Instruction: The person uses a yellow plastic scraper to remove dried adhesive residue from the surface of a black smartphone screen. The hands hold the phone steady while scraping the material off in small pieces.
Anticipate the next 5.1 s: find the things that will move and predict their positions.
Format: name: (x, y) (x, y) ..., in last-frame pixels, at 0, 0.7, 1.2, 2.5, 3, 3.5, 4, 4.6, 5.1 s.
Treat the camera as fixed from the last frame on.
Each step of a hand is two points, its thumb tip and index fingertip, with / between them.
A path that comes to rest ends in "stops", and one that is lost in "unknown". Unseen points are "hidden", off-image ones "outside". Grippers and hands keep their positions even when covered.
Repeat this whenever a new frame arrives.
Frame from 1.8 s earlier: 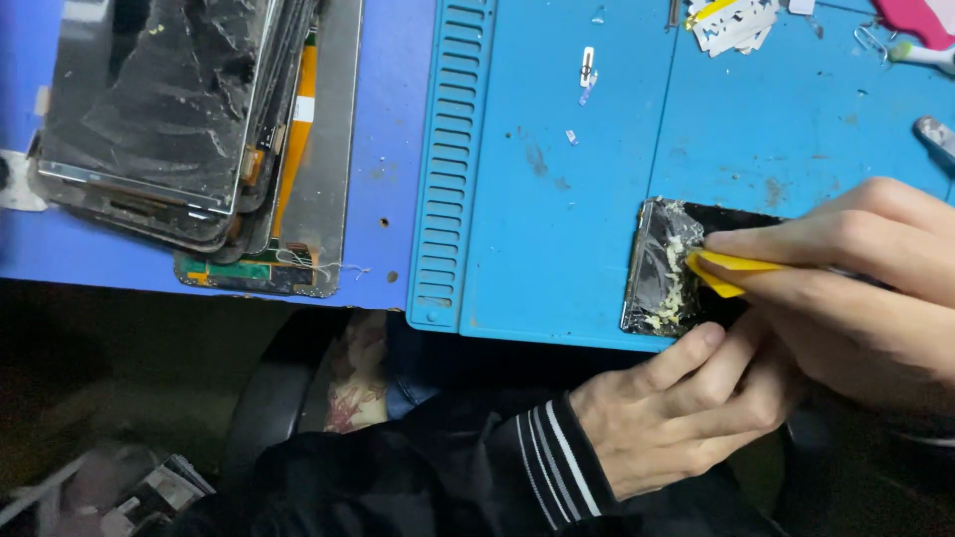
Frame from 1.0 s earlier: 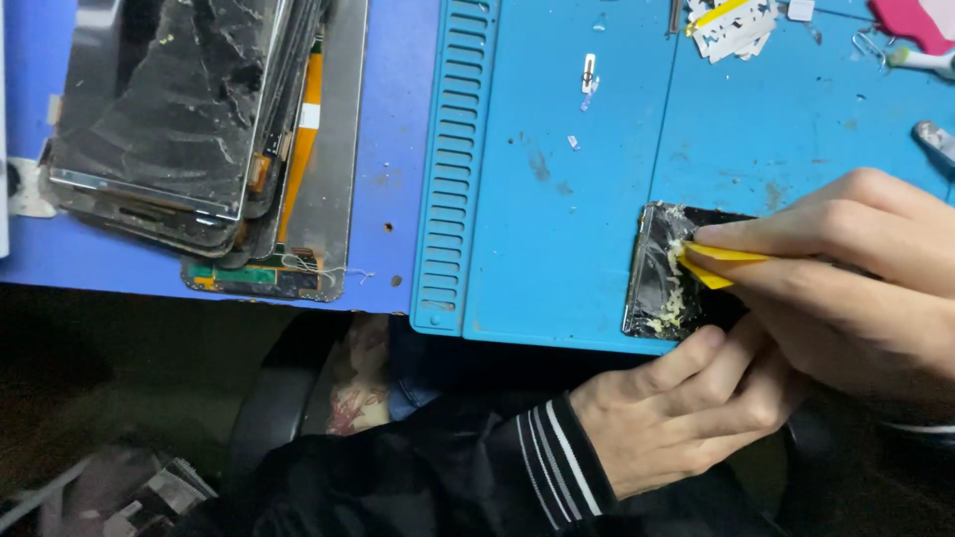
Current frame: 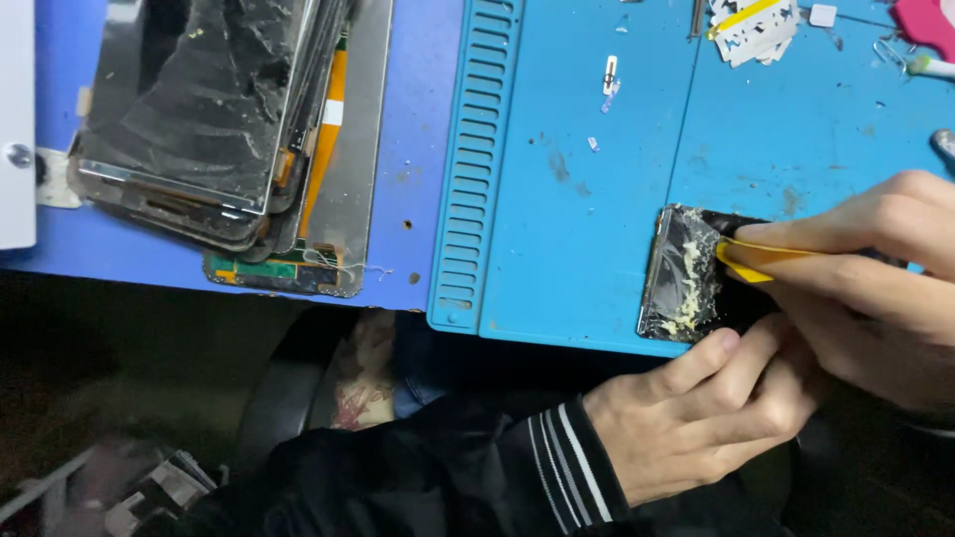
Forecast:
yellow plastic scraper: (751, 258) (725, 255) (716, 250) (744, 252) (745, 252) (723, 254) (711, 245) (735, 270) (720, 273)
right hand: (754, 261)/(727, 255) (731, 265)/(715, 251) (728, 260)/(710, 247) (741, 259)/(719, 248) (739, 254)/(726, 247) (735, 260)/(716, 251) (742, 265)/(730, 260) (753, 302)/(740, 269) (746, 307)/(732, 282)

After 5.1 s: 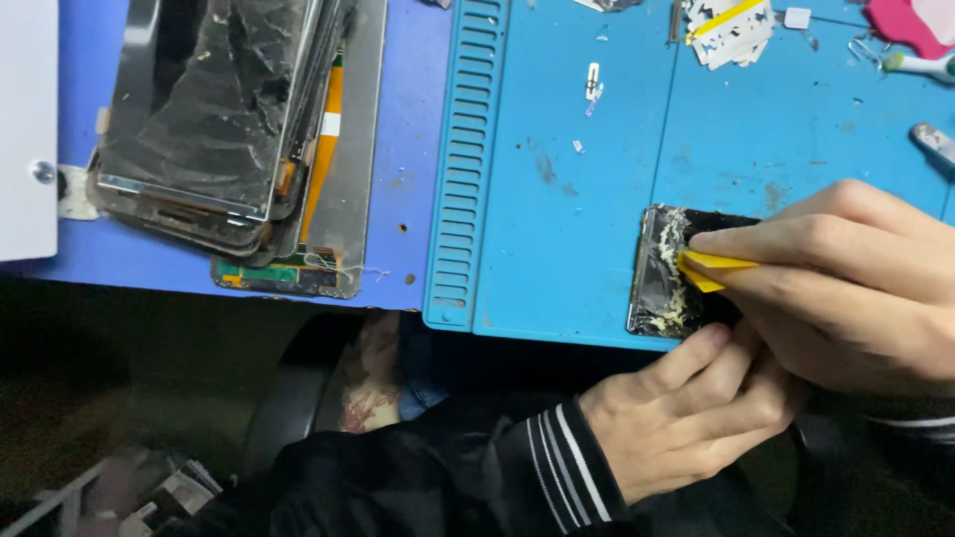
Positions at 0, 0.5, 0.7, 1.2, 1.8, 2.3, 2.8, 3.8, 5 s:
yellow plastic scraper: (709, 267) (718, 270) (737, 275) (739, 281) (741, 284) (731, 286) (765, 279) (761, 308) (729, 305)
left hand: (767, 406)/(799, 374) (770, 410)/(794, 379) (767, 406)/(793, 375) (772, 407)/(802, 368) (771, 410)/(800, 372) (763, 411)/(798, 370) (765, 395)/(824, 351) (772, 420)/(804, 375) (766, 421)/(802, 387)
right hand: (734, 299)/(721, 275) (743, 310)/(724, 280) (744, 328)/(722, 272) (749, 328)/(727, 280) (749, 335)/(728, 279) (752, 348)/(724, 287) (801, 315)/(761, 252) (786, 369)/(748, 307) (764, 373)/(731, 309)

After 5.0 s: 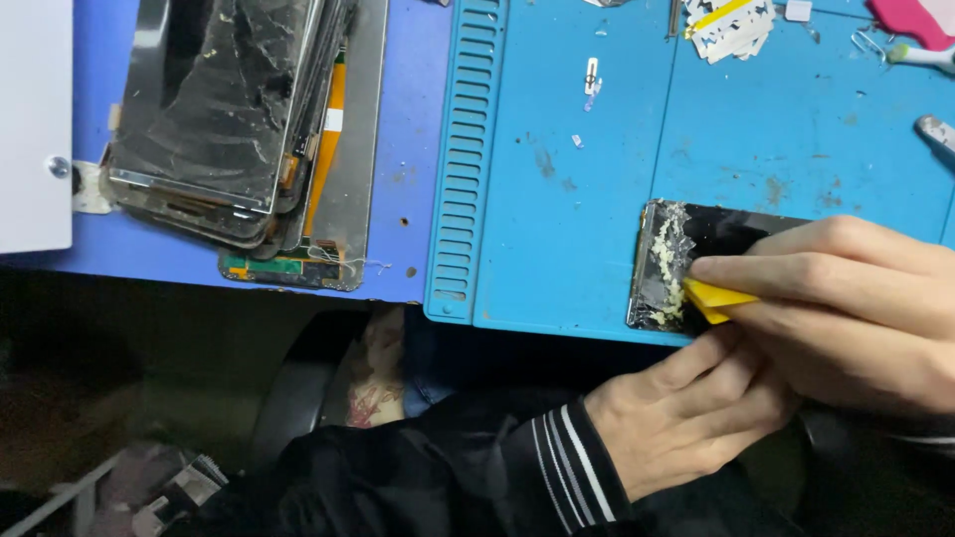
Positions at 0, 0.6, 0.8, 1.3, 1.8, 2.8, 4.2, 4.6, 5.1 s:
yellow plastic scraper: (715, 298) (702, 295) (715, 296) (735, 287) (726, 292) (696, 290) (686, 281) (736, 297) (701, 301)
right hand: (749, 365)/(717, 302) (739, 370)/(703, 298) (742, 359)/(715, 295) (750, 332)/(727, 289) (749, 348)/(719, 288) (728, 348)/(696, 288) (725, 339)/(693, 284) (764, 351)/(730, 293) (748, 368)/(702, 295)

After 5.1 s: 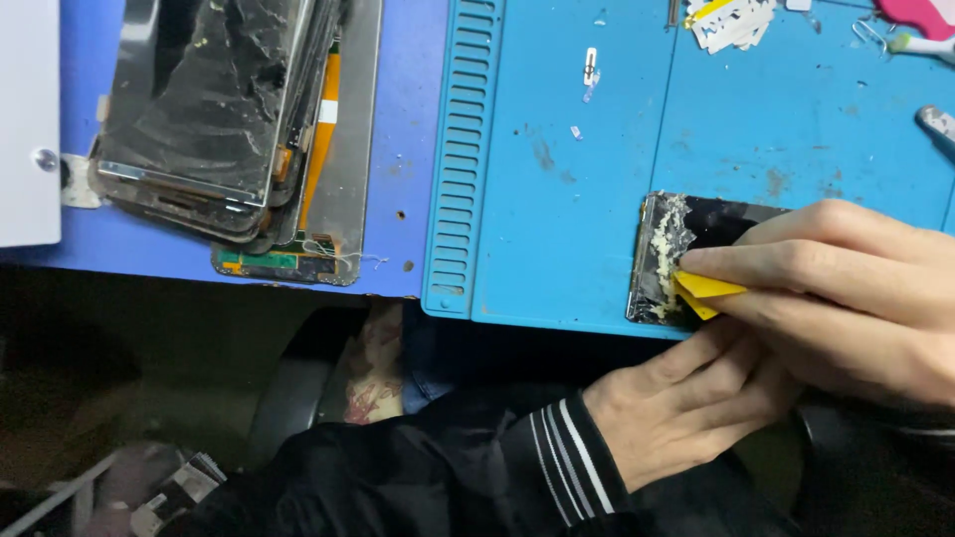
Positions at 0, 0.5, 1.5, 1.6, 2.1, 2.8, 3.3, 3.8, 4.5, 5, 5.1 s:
yellow plastic scraper: (704, 291) (717, 295) (733, 310) (719, 303) (744, 313) (709, 316) (732, 321) (734, 320) (692, 319) (717, 325) (697, 324)
left hand: (754, 409)/(798, 370) (739, 417)/(791, 381) (738, 418)/(783, 373) (736, 424)/(779, 380) (734, 414)/(785, 378) (727, 419)/(771, 385) (728, 411)/(772, 378) (719, 412)/(769, 375) (715, 413)/(760, 378) stops
right hand: (751, 358)/(705, 285) (759, 362)/(720, 288) (756, 362)/(725, 305) (735, 367)/(714, 302) (764, 369)/(735, 309) (749, 388)/(713, 313) (757, 376)/(726, 314) (754, 370)/(722, 310) (744, 383)/(701, 311) (746, 392)/(708, 320) (741, 393)/(694, 311)

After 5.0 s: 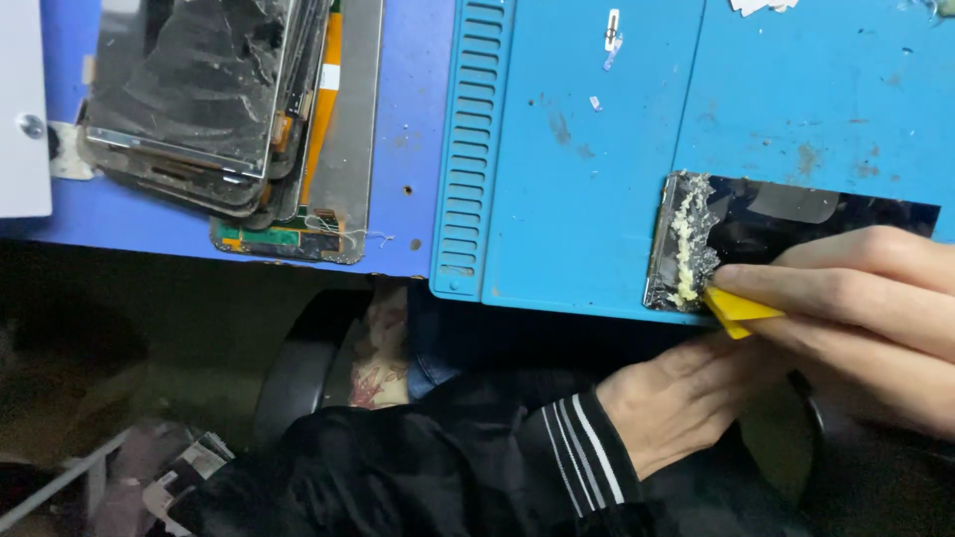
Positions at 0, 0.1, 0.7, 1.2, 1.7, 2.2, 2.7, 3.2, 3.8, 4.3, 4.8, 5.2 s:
yellow plastic scraper: (737, 310) (716, 309) (727, 313) (716, 312) (750, 312) (744, 307) (719, 317) (699, 318) (720, 314) (697, 312) (714, 314) (724, 322)
right hand: (767, 379)/(727, 305) (762, 381)/(712, 296) (776, 388)/(727, 302) (763, 373)/(721, 301) (783, 393)/(731, 307) (775, 382)/(730, 297) (768, 386)/(721, 303) (753, 378)/(707, 304) (763, 384)/(717, 302) (747, 382)/(698, 301) (759, 390)/(713, 307) (765, 400)/(709, 309)

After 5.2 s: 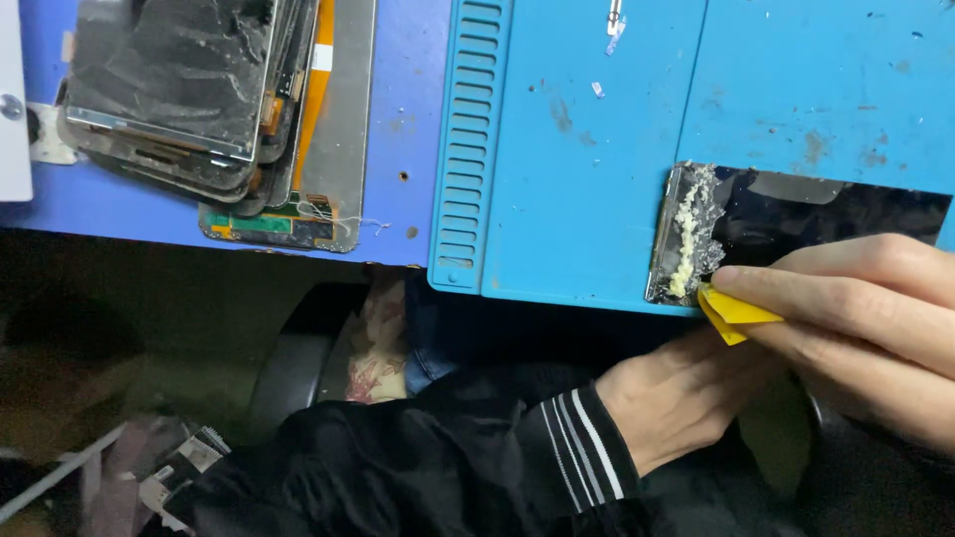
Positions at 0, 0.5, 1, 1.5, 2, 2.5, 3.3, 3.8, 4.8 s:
yellow plastic scraper: (734, 313) (775, 301) (753, 291) (764, 284) (753, 292) (741, 290) (750, 280) (759, 272) (757, 269)
left hand: (730, 403)/(780, 365) (736, 394)/(793, 352) (739, 403)/(793, 357) (748, 397)/(803, 352) (743, 406)/(791, 359) (744, 402)/(799, 350) (745, 399)/(796, 351) (753, 400)/(806, 352) (748, 397)/(805, 351)
right hand: (777, 394)/(719, 300) (808, 356)/(768, 271) (771, 372)/(728, 282) (786, 336)/(746, 263) (788, 370)/(737, 279) (781, 359)/(729, 283) (777, 337)/(742, 266) (784, 327)/(749, 264) (788, 330)/(743, 250)

